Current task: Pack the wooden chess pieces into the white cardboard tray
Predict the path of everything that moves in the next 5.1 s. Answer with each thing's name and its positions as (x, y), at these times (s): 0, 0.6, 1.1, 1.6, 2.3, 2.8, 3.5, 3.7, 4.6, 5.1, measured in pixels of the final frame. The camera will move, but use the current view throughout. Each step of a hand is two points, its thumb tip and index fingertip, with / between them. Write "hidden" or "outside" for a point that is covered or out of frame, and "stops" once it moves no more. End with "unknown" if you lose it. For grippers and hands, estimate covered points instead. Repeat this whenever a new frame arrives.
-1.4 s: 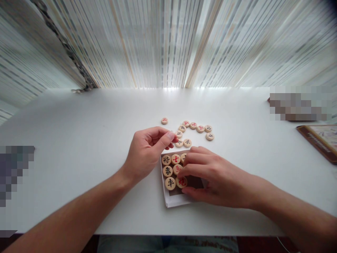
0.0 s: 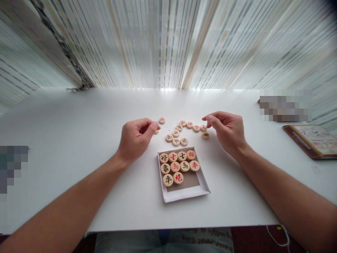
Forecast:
round wooden chess piece with black cannon character: (169, 138) (169, 138) (169, 138) (169, 138) (169, 138) (169, 138) (169, 138) (169, 138) (166, 133) (180, 146)
left hand: (156, 123)/(159, 131) (160, 128)/(161, 136) (160, 128)/(163, 131) (162, 128)/(162, 129) (161, 131)/(164, 128) (163, 134)/(165, 129) (160, 129)/(162, 124) (163, 133)/(165, 127) (169, 136)/(169, 125) (183, 152)/(185, 137)
right hand: (206, 118)/(203, 123) (202, 122)/(200, 127) (200, 124)/(199, 129) (199, 123)/(198, 130) (199, 123)/(198, 129) (200, 120)/(196, 125) (202, 122)/(198, 122) (200, 123)/(196, 123) (210, 114)/(204, 115) (183, 147)/(181, 142)

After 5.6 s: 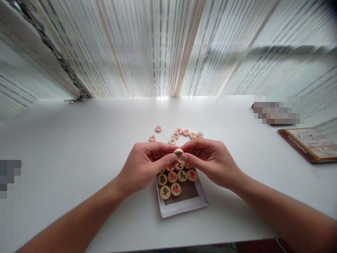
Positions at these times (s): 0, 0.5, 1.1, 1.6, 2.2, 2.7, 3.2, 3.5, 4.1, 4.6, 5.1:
round wooden chess piece with black cannon character: (179, 153) (181, 156) (179, 155) (180, 153) (183, 157) (182, 158) (185, 160) (186, 163) (184, 160) (182, 157) (180, 153)
left hand: (181, 157)/(182, 151) (182, 160)/(185, 152) (183, 158)/(185, 149) (185, 166)/(184, 146) (183, 169)/(193, 155) (186, 169)/(190, 151) (185, 169)/(193, 154) (184, 171)/(192, 160) (186, 168)/(185, 160) (181, 162)/(182, 155) (184, 164)/(179, 147)
right hand: (178, 161)/(178, 154) (178, 165)/(180, 157) (179, 155)/(177, 155) (180, 170)/(178, 151) (177, 167)/(182, 164) (183, 154)/(182, 162) (179, 179)/(184, 163) (179, 179)/(189, 168) (180, 168)/(181, 166) (182, 163)/(177, 157) (181, 169)/(179, 149)

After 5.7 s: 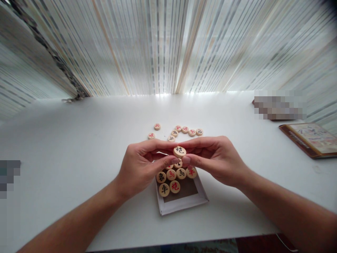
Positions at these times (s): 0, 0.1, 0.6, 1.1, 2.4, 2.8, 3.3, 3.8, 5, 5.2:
round wooden chess piece with black cannon character: (180, 152) (180, 152) (179, 151) (179, 152) (181, 156) (184, 161) stops
left hand: (184, 167)/(182, 146) (183, 167)/(182, 146) (180, 162)/(179, 149) (180, 163)/(178, 147) (184, 166)/(185, 151) (186, 170)/(189, 156) (185, 169)/(189, 153) (186, 172)/(194, 156) (175, 160)/(178, 161) (175, 160)/(179, 161)
right hand: (180, 167)/(177, 146) (180, 168)/(177, 146) (178, 168)/(181, 148) (179, 165)/(180, 148) (176, 174)/(181, 163) (179, 160)/(188, 169) (178, 176)/(185, 166) (179, 177)/(185, 168) (178, 170)/(176, 158) (180, 167)/(177, 159)

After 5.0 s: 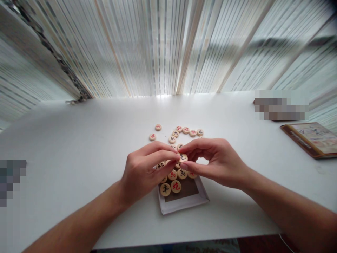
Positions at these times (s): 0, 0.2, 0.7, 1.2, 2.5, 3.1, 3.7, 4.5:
round wooden chess piece with black cannon character: (183, 158) (183, 159) (190, 173) (190, 191) (185, 186) stops
round wooden chess piece with black cannon character: (200, 133) (200, 133) (200, 133) (200, 133) (200, 133) (200, 133) (200, 132) (165, 145)
left hand: (176, 160)/(179, 161) (176, 160)/(179, 161) (167, 150)/(177, 151) (167, 151)/(176, 153) (164, 148)/(173, 149) (156, 139)/(162, 138) (157, 141)/(164, 140) (169, 144)/(171, 139)
right hand: (179, 169)/(177, 158) (181, 167)/(178, 159) (191, 179)/(191, 175) (195, 194)/(194, 197) (188, 174)/(199, 178) (197, 131)/(196, 128) (199, 132)/(199, 129) (175, 141)/(176, 135)

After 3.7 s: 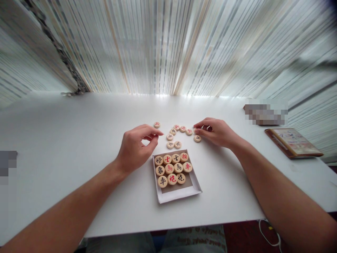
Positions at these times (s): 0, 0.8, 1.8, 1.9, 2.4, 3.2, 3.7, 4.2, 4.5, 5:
round wooden chess piece with black cannon character: (196, 131) (165, 137) (170, 140) (172, 139) (171, 139) (174, 139) (177, 142) (175, 140) (179, 143) (178, 142)
left hand: (156, 137)/(162, 136) (168, 139)/(169, 136) (181, 150)/(177, 143) (181, 150)/(178, 144) (177, 143)/(175, 139) (182, 156)/(179, 139) (180, 157)/(182, 147) (181, 155)/(179, 139) (179, 153)/(181, 142) (184, 159)/(179, 146)
right hand: (195, 131)/(194, 129) (174, 137)/(174, 132) (174, 148)/(177, 143) (174, 148)/(177, 143) (177, 142)/(173, 136) (173, 154)/(173, 139) (174, 155)/(178, 148) (174, 150)/(173, 140) (173, 160)/(179, 145) (174, 158)/(179, 147)

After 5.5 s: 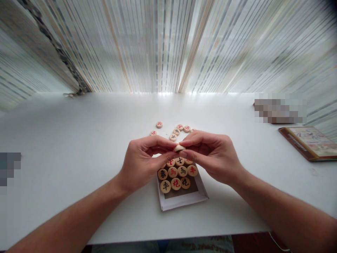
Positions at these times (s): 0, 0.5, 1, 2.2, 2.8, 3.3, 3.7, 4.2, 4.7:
round wooden chess piece with black cannon character: (179, 148) (179, 143) (178, 141) (183, 151) (181, 149) (183, 153) (181, 151) (181, 152) (180, 148)
left hand: (185, 157)/(179, 148) (182, 153)/(178, 141) (182, 151)/(179, 137) (185, 162)/(189, 150) (188, 165)/(186, 144) (189, 165)/(186, 151) (189, 166)/(184, 149) (188, 166)/(185, 148) (185, 160)/(181, 143)
right hand: (179, 158)/(181, 148) (179, 153)/(179, 137) (180, 150)/(177, 135) (174, 161)/(180, 158) (180, 153)/(178, 154) (175, 163)/(182, 158) (177, 158)/(180, 158) (180, 158)/(179, 157) (179, 150)/(177, 153)

